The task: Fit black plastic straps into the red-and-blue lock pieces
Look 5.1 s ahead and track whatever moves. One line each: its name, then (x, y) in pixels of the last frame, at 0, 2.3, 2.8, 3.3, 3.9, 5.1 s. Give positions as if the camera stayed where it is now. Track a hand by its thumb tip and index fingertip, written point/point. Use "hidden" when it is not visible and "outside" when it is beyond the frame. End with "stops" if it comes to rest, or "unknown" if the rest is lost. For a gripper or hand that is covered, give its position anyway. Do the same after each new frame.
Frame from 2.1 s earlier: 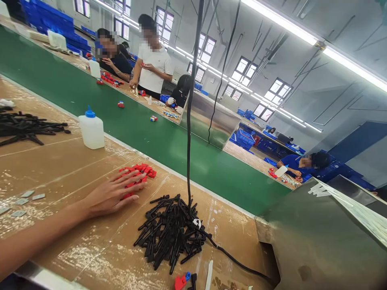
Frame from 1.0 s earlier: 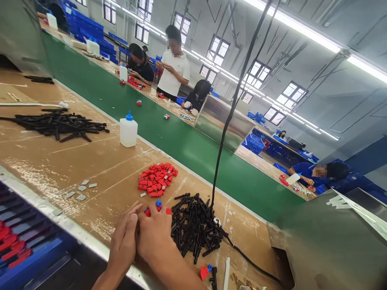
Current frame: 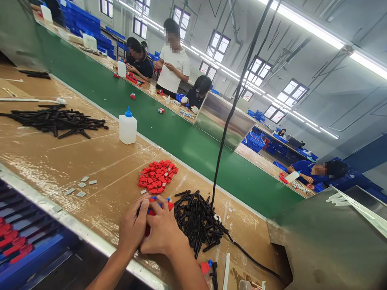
bunch of red-and-blue lock pieces: (155, 209) (143, 225) stops
red-and-blue lock piece: (206, 266) (206, 266) (206, 266) (204, 271) (201, 269) (201, 279)
black plastic strap: (215, 275) (215, 275) (215, 275) (210, 285) (210, 283) (222, 288)
left hand: (145, 199)/(151, 197) (168, 268)/(183, 261) (192, 277)/(198, 276) (206, 275)/(206, 267) (201, 272)/(203, 265) (207, 281)/(199, 278)

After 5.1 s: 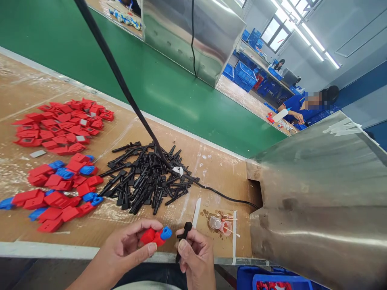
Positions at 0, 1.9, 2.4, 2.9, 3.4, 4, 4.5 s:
red-and-blue lock piece: (156, 236) hidden hidden (184, 264) (184, 274) (184, 277) (181, 287)
black plastic strap: (183, 240) (229, 285) (205, 283) (198, 283) (192, 284) (190, 274) (188, 280)
right hand: (178, 240)/(169, 237) (231, 287)/(208, 280) outside outside/(186, 279) outside/(193, 268) outside/(191, 263) unknown

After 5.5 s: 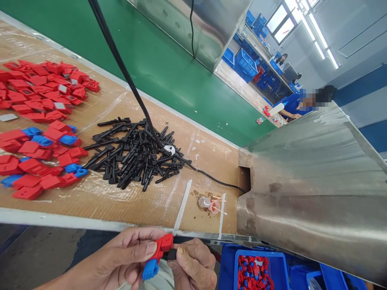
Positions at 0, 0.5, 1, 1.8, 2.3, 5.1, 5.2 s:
red-and-blue lock piece: (157, 255) (155, 233) (155, 235) (156, 233) (140, 254) hidden hidden
black plastic strap: (171, 255) (169, 249) (165, 245) (160, 244) (155, 252) (164, 257) (164, 256)
left hand: (160, 240)/(167, 246) (154, 240)/(155, 226) (161, 244)/(158, 236) (156, 239)/(164, 230) (119, 254)/(137, 248) unknown
right hand: (172, 259)/(179, 252) (170, 262)/(177, 239) (160, 249)/(159, 234) (154, 249)/(147, 257) (152, 262)/(157, 247) (164, 259)/(149, 253) (163, 258)/(150, 248)

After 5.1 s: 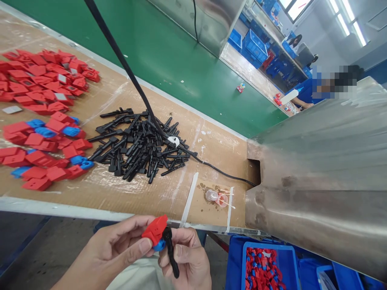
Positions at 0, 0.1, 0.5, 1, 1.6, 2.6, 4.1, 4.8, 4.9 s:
red-and-blue lock piece: hidden hidden hidden (158, 230) (160, 228) (160, 226) (158, 223) (154, 239) (153, 242)
black plastic strap: (171, 251) (171, 250) (172, 246) (172, 246) (170, 246) (176, 244) (185, 244) (184, 250) (186, 250)
right hand: (171, 255)/(157, 246) (170, 253)/(158, 241) (176, 247)/(163, 240) (175, 244)/(163, 236) (169, 248)/(161, 231) (176, 244)/(165, 228) (189, 246)/(175, 226) (188, 257)/(178, 236) (189, 257)/(179, 236)

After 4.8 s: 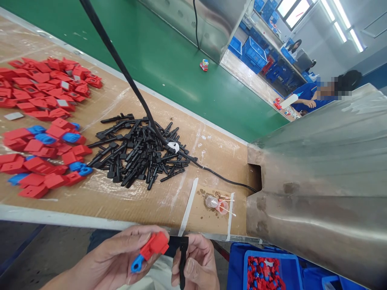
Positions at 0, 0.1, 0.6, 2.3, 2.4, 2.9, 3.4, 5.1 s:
red-and-blue lock piece: (151, 251) (150, 253) (154, 260) (163, 238) (163, 238) (161, 236) (161, 236) (162, 245)
black plastic strap: (183, 262) (184, 262) (189, 260) (189, 251) (190, 251) (191, 249) (183, 258) (170, 249)
right hand: (187, 270)/(176, 246) (188, 270)/(177, 246) (192, 264)/(183, 248) (193, 246)/(181, 233) (194, 246)/(182, 234) (197, 244)/(185, 231) (184, 261)/(183, 231) (161, 258)/(175, 242)

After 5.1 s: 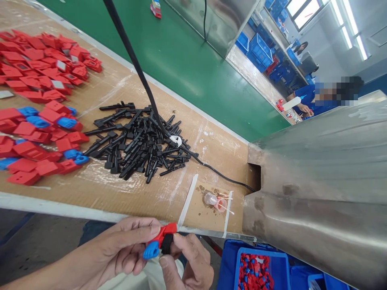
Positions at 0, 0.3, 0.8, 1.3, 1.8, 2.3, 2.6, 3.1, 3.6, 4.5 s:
red-and-blue lock piece: (160, 240) (161, 241) (160, 244) (154, 248) (151, 258) (160, 244) (161, 228) (163, 228) (171, 242) (169, 234)
black plastic strap: (167, 244) (169, 242) (179, 241) (174, 247) (165, 254) (172, 253) (174, 236) (176, 232) (187, 247) (176, 238)
left hand: (162, 225)/(163, 241) (163, 226)/(156, 246) (166, 224)/(155, 248) (156, 229)/(148, 253) (154, 244)/(144, 261) (159, 236)/(158, 229) (147, 225)/(158, 222) (155, 226)/(167, 222) (173, 245)/(172, 235) (177, 249)/(172, 229)
right hand: (158, 253)/(173, 238) (163, 253)/(174, 238) (163, 252)/(177, 242) (161, 255)/(170, 247) (157, 259)/(159, 254) (165, 266)/(171, 247) (162, 257)/(171, 220) (167, 253)/(170, 213) (180, 259)/(189, 235) (168, 253)/(171, 229)

